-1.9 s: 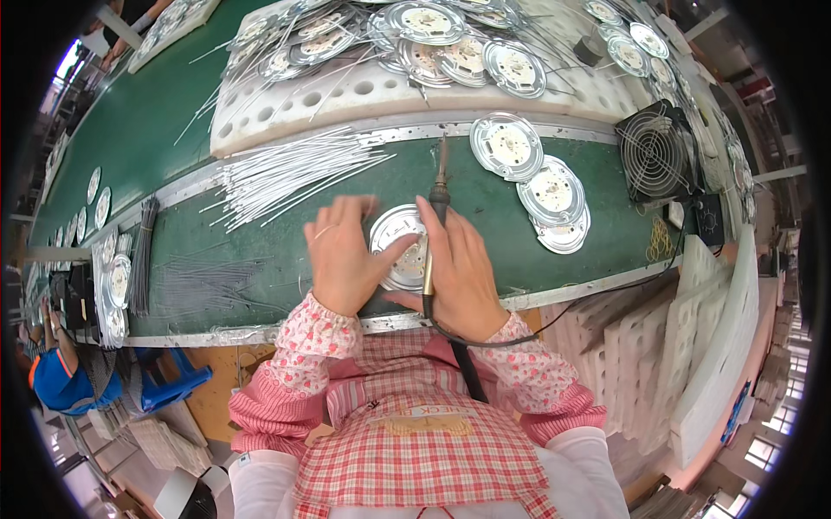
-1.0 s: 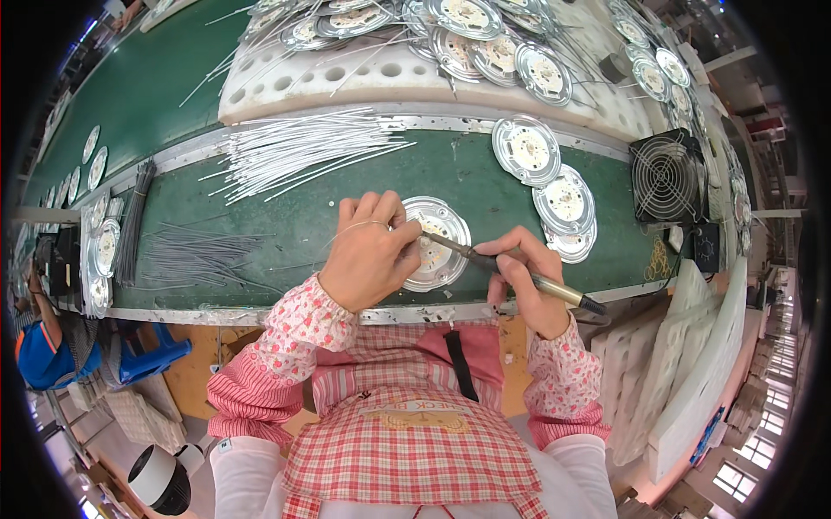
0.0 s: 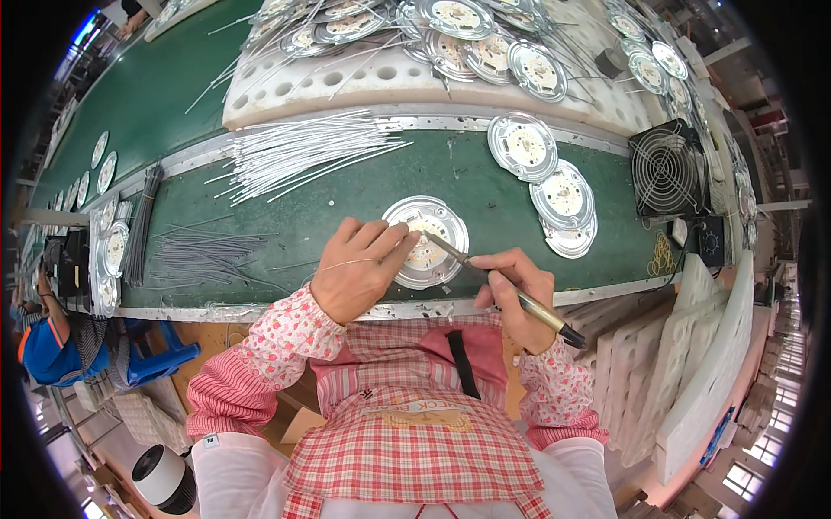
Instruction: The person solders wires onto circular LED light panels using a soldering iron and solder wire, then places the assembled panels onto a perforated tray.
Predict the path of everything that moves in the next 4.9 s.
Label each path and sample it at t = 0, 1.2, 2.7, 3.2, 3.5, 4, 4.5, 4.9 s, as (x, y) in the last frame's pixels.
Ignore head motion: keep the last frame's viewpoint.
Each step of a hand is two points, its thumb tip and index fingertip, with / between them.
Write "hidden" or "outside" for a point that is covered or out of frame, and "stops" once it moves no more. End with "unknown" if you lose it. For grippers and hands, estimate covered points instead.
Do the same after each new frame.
soldering iron: (501, 285) (487, 257) (473, 220) (502, 288) (500, 288) (501, 285) (472, 234) (466, 266)
thin solder wire: (345, 263) (318, 235) (350, 204) (369, 227) (372, 228) (361, 243) (357, 246) (378, 248)
round LED panel: (423, 241) (448, 225) (428, 232) (433, 241) (432, 242) (432, 241) (426, 239) (413, 224)
white lead wire: hidden (369, 242) (314, 259) (316, 243) (315, 244) (317, 244) (312, 243) (319, 201)
gray lead wire: (291, 266) (360, 197) (380, 168) (419, 165) stops
left hand: (389, 258)/(414, 233) (390, 236)/(386, 230) (438, 232)/(421, 216) (411, 240)/(410, 230) (418, 239)/(417, 230) (408, 249)/(420, 234) (396, 256)/(426, 231) (424, 275)/(424, 256)
right hand: (495, 275)/(479, 267) (468, 274)/(471, 243) (420, 274)/(465, 188) (491, 277)/(480, 260) (486, 280)/(476, 269) (492, 274)/(478, 266) (440, 277)/(462, 207) (439, 275)/(449, 251)

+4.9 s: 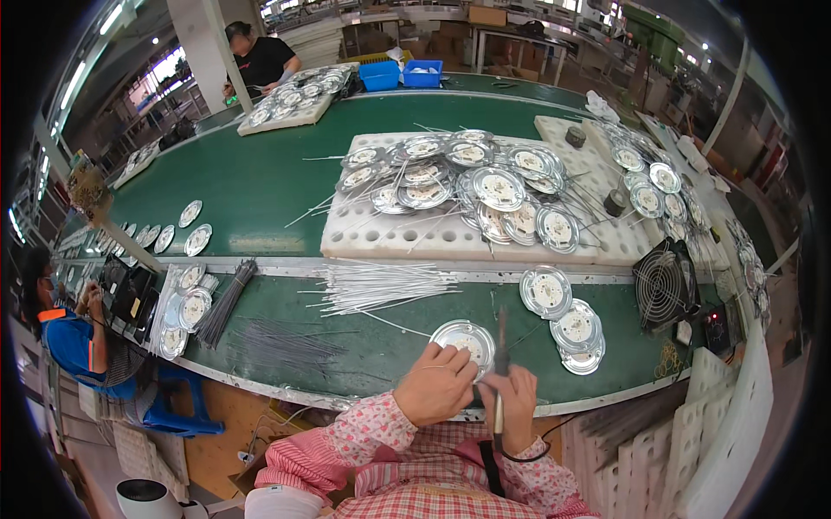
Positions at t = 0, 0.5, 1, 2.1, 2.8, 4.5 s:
soldering iron: (500, 383) (522, 396) (510, 405) (498, 406) (507, 351) (514, 333)
thin solder wire: (435, 367) (392, 360) (408, 358) (408, 335) hidden (367, 344)
round LED panel: (462, 352) (461, 353) (461, 353) (460, 352) (469, 352) (491, 168)
round LED panel: (545, 291) (545, 291) (545, 291) (545, 291) (545, 291) (489, 344)
white lead wire: (400, 327) (406, 322) (406, 322) (406, 322) (440, 310) hidden
left hand: (468, 389)/(469, 375) (442, 379)/(435, 379) (449, 380)/(445, 378) (448, 357)/(450, 353) (440, 320)/(440, 325) (413, 356)/(411, 353)
right hand: (479, 390)/(488, 371) (510, 393)/(516, 373) (503, 397)/(500, 386) (492, 402)/(490, 393) (458, 382)/(501, 322) (478, 386)/(500, 313)

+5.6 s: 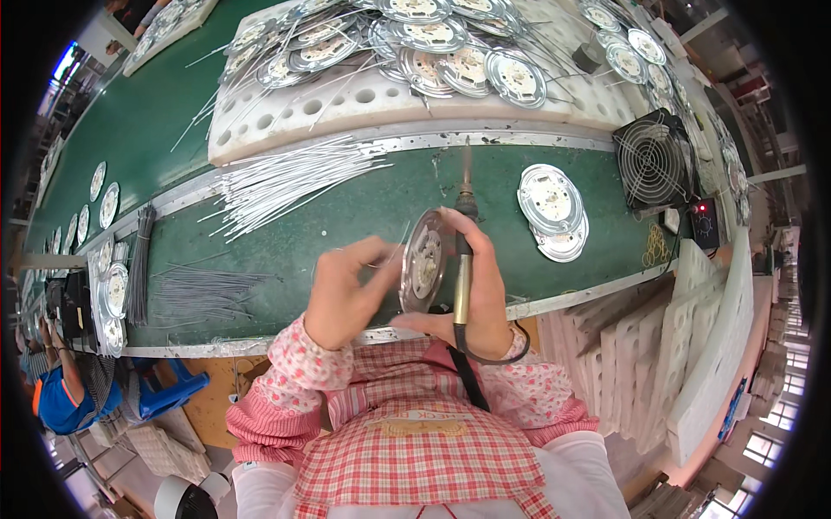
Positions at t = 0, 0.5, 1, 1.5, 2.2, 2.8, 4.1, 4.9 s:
soldering iron: (465, 240) (458, 252) (497, 262) (488, 289) (492, 279) (503, 284) (498, 250) (491, 250)
thin solder wire: (331, 252) (317, 233) (268, 279) (321, 261) (337, 255) (329, 279) (353, 234) (353, 248)
round LED panel: (423, 262) (411, 260) (408, 260) (408, 260) (411, 260) (411, 260) (445, 234) (442, 268)
gray lead wire: (379, 265) (341, 269) (304, 274) (270, 278) (270, 278) (270, 278) (341, 212) (399, 199)
left hand: (402, 262)/(403, 256) (391, 234)/(368, 216) (344, 287)/(334, 290) (390, 277)/(378, 284) (397, 268)/(393, 272) (377, 282)/(403, 255) (427, 245)/(431, 231) (419, 269)/(421, 256)
right hand: (395, 322)/(453, 217) (415, 297)/(452, 225) (476, 282)/(475, 257) (476, 281)/(472, 271) (476, 272)/(470, 266) (495, 272)/(485, 267) (463, 252)/(481, 223) (434, 308)/(465, 232)

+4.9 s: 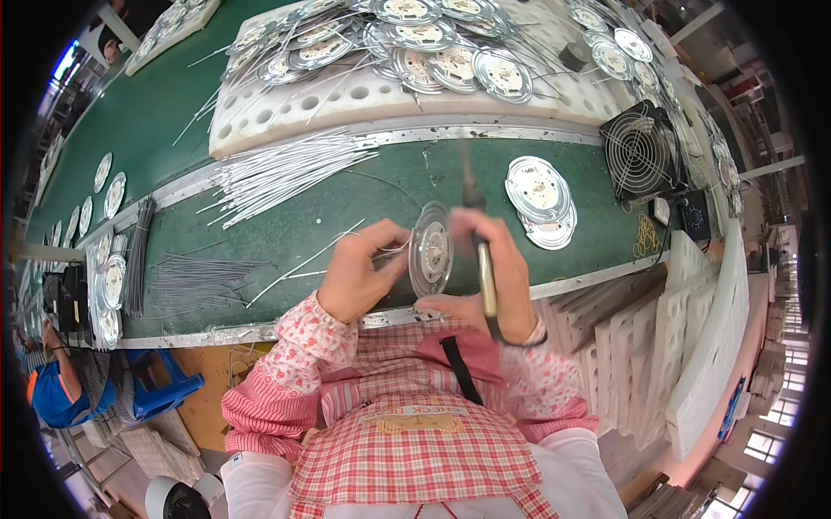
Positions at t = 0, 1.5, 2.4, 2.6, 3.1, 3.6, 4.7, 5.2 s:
soldering iron: (479, 234) (494, 285) (511, 280) (460, 233) (528, 190) (527, 198) (464, 208) (486, 244)
thin solder wire: (347, 235) (360, 226) (348, 265) (352, 256) (331, 252) (309, 249) (141, 228) (335, 237)
round LED panel: (431, 250) (429, 246) (427, 245) (423, 242) (403, 118) (348, 25) stops
round LED panel: (538, 189) (538, 189) (538, 189) (538, 189) (538, 189) (500, 196) (436, 229) (457, 243)
gray lead wire: (390, 184) hidden (482, 206) hidden hidden hidden hidden hidden
left hand: (410, 255)/(412, 243) (415, 260)/(403, 264) (393, 266)/(421, 236) (392, 264)/(421, 233) (391, 101)/(376, 88) (348, 241)/(344, 226) (190, 198)/(189, 191) (421, 248)/(422, 237)
right hand: (424, 292)/(453, 215) (483, 283)/(472, 269) (502, 263)/(487, 256) (427, 283)/(451, 212) (470, 229)/(527, 160) (479, 226)/(522, 168) (432, 275)/(452, 185) (488, 267)/(462, 194)

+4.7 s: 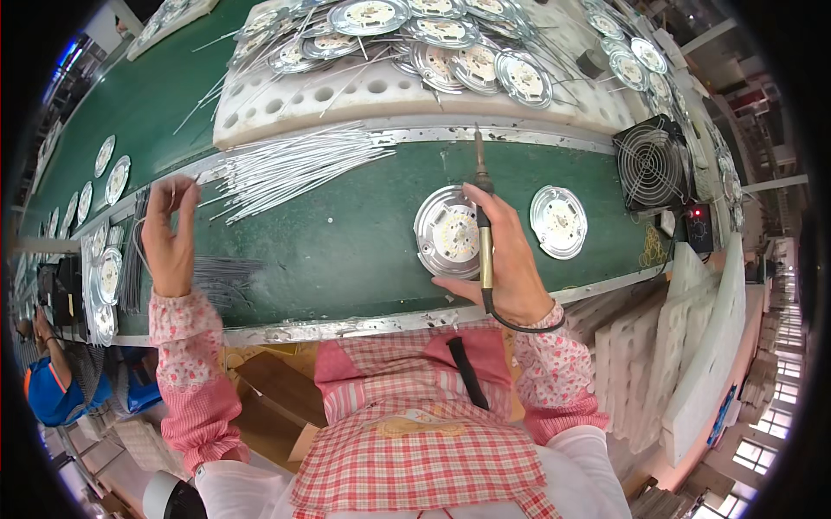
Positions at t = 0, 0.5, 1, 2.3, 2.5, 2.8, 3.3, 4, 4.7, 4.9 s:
soldering iron: (483, 214) (507, 253) (488, 229) (507, 286) (502, 283) (503, 289) (521, 275) (503, 307) (500, 226) (498, 231)
thin solder wire: (139, 223) (350, 239) (343, 233) (334, 250) (340, 247) (352, 255) (344, 272) (287, 146) (335, 202) (354, 209)
round LED panel: (453, 234) (477, 251) (446, 250) (429, 252) (429, 252) (429, 250) (428, 251) (460, 286) (453, 212) (451, 213)
white lead wire: hidden hidden hidden hidden hidden hidden hidden (337, 149) (307, 225) (317, 231)
gray lead wire: hidden (434, 246) (400, 252) (295, 269) (295, 269) hidden hidden hidden (314, 191) (325, 193)
left hand: (192, 191)/(191, 183) (440, 255)/(441, 243) (428, 249)/(427, 243) (407, 267)/(393, 274) (410, 260)/(401, 268) (418, 264)/(411, 270) (390, 271)/(423, 243) (346, 153)/(345, 144) (405, 214)/(417, 197) (427, 223)/(440, 206)
right hand: (446, 280)/(473, 190) (512, 279)/(481, 199) (419, 313)/(474, 203) (488, 280)/(485, 271) (490, 277)/(484, 270) (492, 278)/(484, 273) (503, 263)/(496, 251) (480, 320)/(486, 283) (467, 227)/(481, 205) (463, 230)/(480, 205)

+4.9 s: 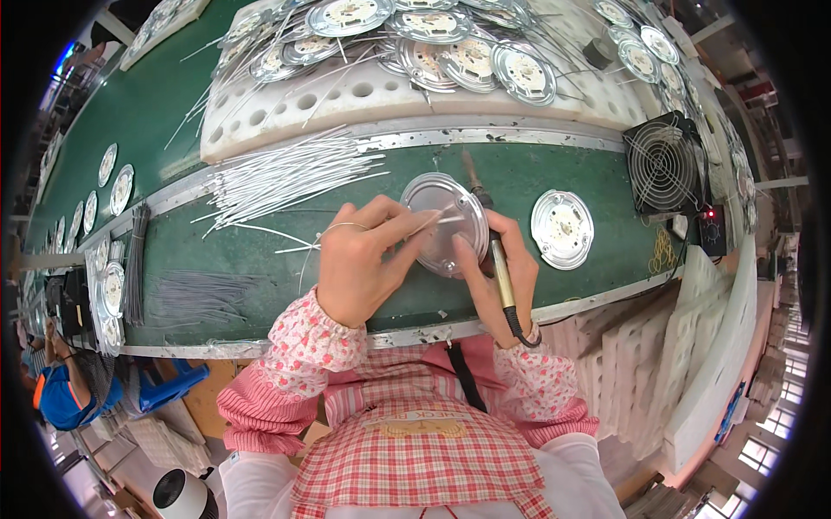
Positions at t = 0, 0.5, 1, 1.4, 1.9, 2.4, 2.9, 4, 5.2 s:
soldering iron: (495, 243) (493, 239) (466, 214) (484, 232) (502, 281) (499, 298) (505, 285) (466, 242) (493, 252)
thin solder wire: (340, 224) (344, 234) (326, 231) (351, 228) (340, 251) (344, 249) (346, 255) (326, 210) (202, 274)
round LED panel: (444, 224) (444, 227) (429, 240) (440, 245) (426, 255) (424, 254) (424, 254) (422, 252) (418, 89)
round LED panel: (562, 230) (562, 230) (562, 230) (562, 230) (562, 230) (562, 230) (562, 230) (562, 230) (443, 265)
white lead wire: (303, 249) (305, 252) (302, 270) (315, 273) (302, 285) (303, 286) (305, 285) hidden hidden
gray lead wire: (309, 210) (310, 212) (364, 207) (385, 197) (392, 188) (392, 188) (392, 188) hidden hidden
left hand: (418, 236)/(430, 218) (423, 240)/(428, 227) (404, 247)/(406, 234) (442, 249)/(419, 241) (403, 266)/(397, 266) (406, 270)/(400, 268) (407, 267)/(410, 254) (389, 235)/(393, 191) (258, 271)/(258, 257)
right hand: (457, 242)/(475, 215) (453, 251)/(473, 219) (409, 303)/(445, 186) (414, 284)/(481, 198) (468, 281)/(482, 252) (488, 296)/(472, 284) (502, 272)/(479, 267) (421, 298)/(455, 212) (443, 308)/(484, 220)

